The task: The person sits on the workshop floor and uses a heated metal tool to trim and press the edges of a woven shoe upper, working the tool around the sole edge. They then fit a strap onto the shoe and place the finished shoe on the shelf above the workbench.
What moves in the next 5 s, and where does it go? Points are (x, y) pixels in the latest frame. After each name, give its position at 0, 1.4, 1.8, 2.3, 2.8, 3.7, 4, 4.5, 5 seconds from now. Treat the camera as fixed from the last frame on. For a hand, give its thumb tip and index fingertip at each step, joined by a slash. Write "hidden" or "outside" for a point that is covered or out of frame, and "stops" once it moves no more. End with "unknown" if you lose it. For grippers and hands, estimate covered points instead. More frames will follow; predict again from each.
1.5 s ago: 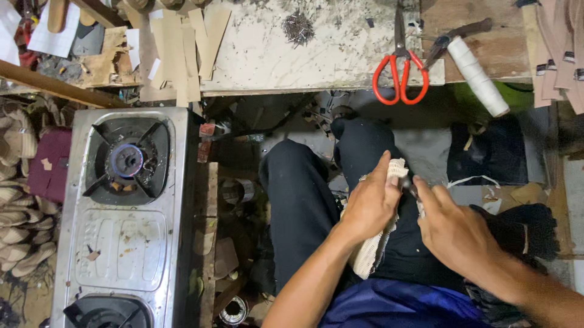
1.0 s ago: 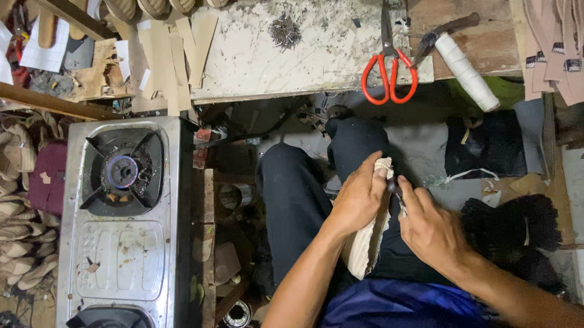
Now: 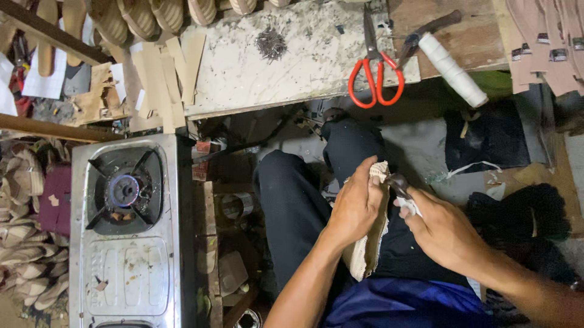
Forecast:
cream woven shoe on a last: (370, 223) (358, 233) (365, 239) (328, 223) (324, 210) (340, 202) (338, 203) stops
metal pincers with white-wrapped handles: (404, 197) (384, 227) (400, 218) (363, 150) (300, 45) (304, 56) stops
hammer with white-wrapped handle: (447, 63) (447, 63) (447, 63) (447, 63) (447, 63) (471, 98) (352, 167) (359, 166) (426, 28)
left hand: (377, 180)/(373, 159) (347, 199)/(351, 189) (361, 212)/(365, 192) (301, 178)/(307, 165) (303, 164)/(307, 150) (297, 138)/(336, 141) (294, 140)/(333, 136) (288, 141)/(329, 133) (313, 146)/(330, 141)
right hand: (404, 211)/(400, 188) (384, 236)/(371, 205) (401, 234)/(390, 226) (364, 165)/(375, 158) (299, 53)/(300, 34) (453, 75)/(462, 47) (348, 183)/(346, 156) (358, 185)/(362, 161) (424, 43)/(434, 18)

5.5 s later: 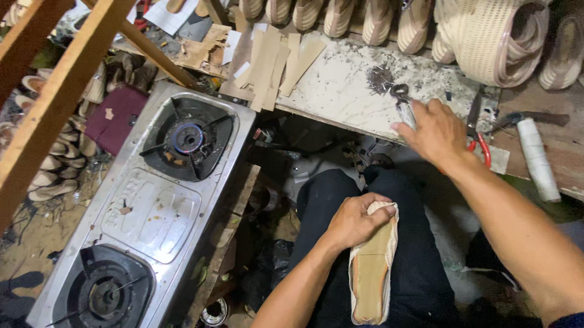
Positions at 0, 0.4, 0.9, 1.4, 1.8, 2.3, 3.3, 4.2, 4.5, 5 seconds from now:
cream woven shoe on a last: (372, 261) (369, 265) (404, 288) (430, 309) (410, 278) (377, 240) (390, 258) (381, 257) (385, 262) (376, 258)
metal pincers with white-wrapped handles: (405, 111) (447, 95) (454, 301) (487, 314) (451, 290) (402, 234) (431, 268) (410, 285) (426, 280) (384, 277)
left hand: (389, 211)/(388, 206) (383, 229)/(384, 210) (414, 280)/(410, 247) (439, 316)/(443, 276) (419, 285)/(416, 247) (355, 231)/(363, 203) (403, 278)/(400, 233) (379, 268)/(380, 231) (394, 285)/(391, 240) (364, 257)/(370, 227)
right hand: (398, 128)/(414, 106) (467, 109)/(473, 82) (470, 323)/(438, 303) outside (438, 299)/(438, 286) (416, 247)/(397, 212) (457, 302)/(424, 248) (408, 296)/(398, 281) (445, 315)/(416, 265) (385, 285)/(387, 250)

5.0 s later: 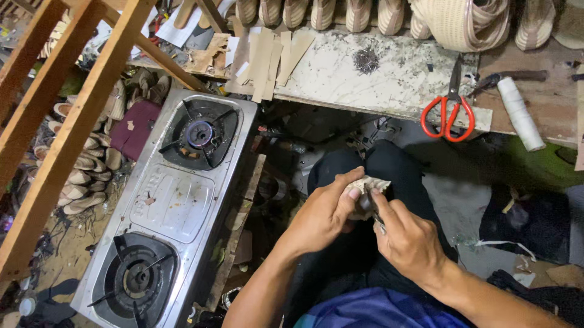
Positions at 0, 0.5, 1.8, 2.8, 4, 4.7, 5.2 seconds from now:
metal pincers with white-wrapped handles: (377, 217) (404, 229) (365, 218) (399, 250) (384, 256) (380, 241) (372, 255)
left hand: (353, 193)/(359, 173) (374, 223)/(371, 192) (345, 222)/(347, 200) (363, 236)/(363, 201) (351, 237)/(352, 207) (347, 221)/(350, 194) (342, 228)/(345, 202)
right hand: (379, 226)/(376, 191) (415, 252)/(393, 218) (367, 221)/(361, 196) (406, 262)/(394, 246) (377, 264)/(363, 261) (376, 252)/(375, 243) (368, 265)/(366, 264)

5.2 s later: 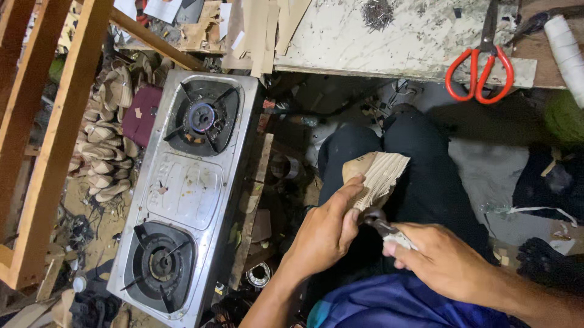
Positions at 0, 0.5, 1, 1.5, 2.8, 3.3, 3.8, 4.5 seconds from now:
cream woven shoe on a last: (373, 182) (374, 178) (374, 177) (370, 177) (388, 184) (392, 186) (389, 192) (389, 185)
metal pincers with white-wrapped handles: (392, 235) (393, 230) (383, 224) (383, 219) (398, 246) stops
hammer with white-wrapped handle: (568, 53) (568, 53) (568, 53) (568, 53) (577, 31) outside (437, 179) (533, 164)
left hand: (355, 212)/(357, 183) (356, 211)/(356, 178) (351, 204)/(359, 184) (340, 193)/(343, 170) (382, 141)/(376, 137) (404, 129)/(407, 133) (403, 132)/(406, 134) (376, 113)/(404, 132)
right hand: (388, 248)/(385, 245) (386, 234)/(395, 242) (382, 234)/(390, 230) (371, 226)/(371, 219) (550, 62)/(577, 39) (567, 182)/outside (434, 209)/(450, 209) (447, 182)/(457, 177)

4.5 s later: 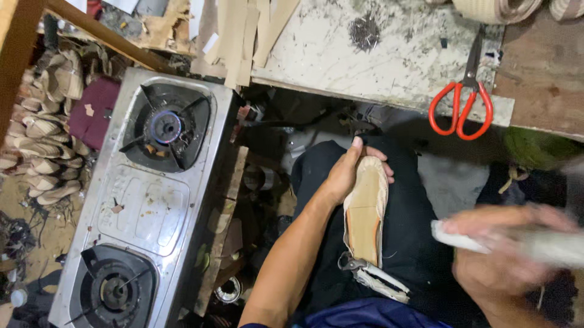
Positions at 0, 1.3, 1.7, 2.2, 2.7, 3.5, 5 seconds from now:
cream woven shoe on a last: (366, 214) (366, 215) (365, 215) (366, 218) (367, 216) (362, 226) (364, 240)
hammer with white-wrapped handle: (520, 242) (397, 188) (405, 191) (488, 154) (548, 120) stops
left hand: (356, 139)/(383, 161) (342, 137)/(384, 151) (345, 136)/(383, 146) (355, 139)/(386, 150) (368, 148)/(383, 146) (353, 163)/(369, 154) (323, 163)/(353, 167)
right hand: (423, 220)/(432, 215) (401, 210)/(409, 186) (409, 207)/(420, 194) (475, 174)/(490, 166) (518, 139)/(541, 118) (430, 282)/(428, 258) (385, 301)/(390, 290)

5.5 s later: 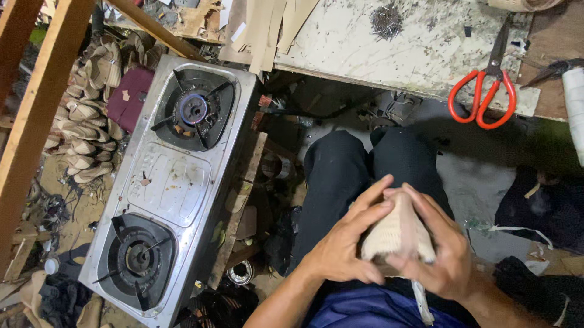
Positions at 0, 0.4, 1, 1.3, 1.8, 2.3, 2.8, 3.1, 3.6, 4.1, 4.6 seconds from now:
cream woven shoe on a last: (398, 235) (397, 242) (396, 239) (420, 286) (411, 224) (383, 227) (382, 224) (383, 231) (382, 237) (390, 241) (386, 236)
metal pincers with white-wrapped handles: (420, 296) (420, 296) (420, 296) (420, 296) (420, 296) (420, 296) (436, 270) (488, 275) (525, 256) (438, 248) (424, 231)
left hand: (385, 284)/(388, 206) (393, 271)/(391, 210) (398, 272)/(380, 194) outside/(372, 240) (411, 260)/(409, 196) (397, 224)/(398, 165) (398, 205)/(387, 158) (400, 216)/(384, 166) (397, 221)/(382, 169) (404, 231)/(392, 175) (402, 224)/(392, 172)
right hand: (391, 256)/(408, 187) (393, 265)/(412, 200) (408, 266)/(424, 242) (449, 312)/(462, 285) (434, 239)/(447, 222) (412, 182)/(420, 176) (437, 284)/(445, 245) (497, 260)/(471, 232) (515, 270)/(510, 212) (453, 265)/(425, 234) (420, 238)/(418, 215)

